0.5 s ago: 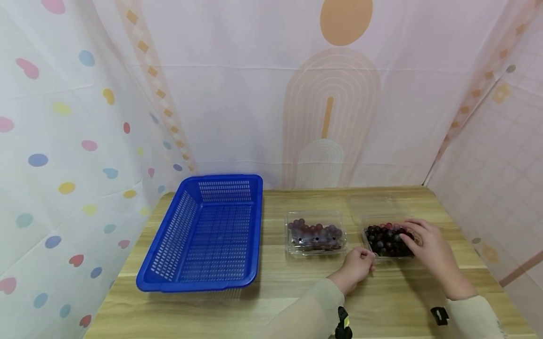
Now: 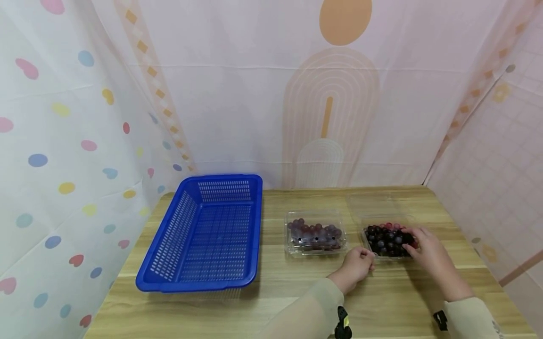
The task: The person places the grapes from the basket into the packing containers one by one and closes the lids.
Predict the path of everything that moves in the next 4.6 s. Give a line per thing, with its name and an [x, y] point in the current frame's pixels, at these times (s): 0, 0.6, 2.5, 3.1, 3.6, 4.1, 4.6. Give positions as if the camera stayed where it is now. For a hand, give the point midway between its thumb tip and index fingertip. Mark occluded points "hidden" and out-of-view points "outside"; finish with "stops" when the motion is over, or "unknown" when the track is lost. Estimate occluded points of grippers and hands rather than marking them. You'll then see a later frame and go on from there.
right hand: [388, 237] [389, 238] [402, 196] unknown

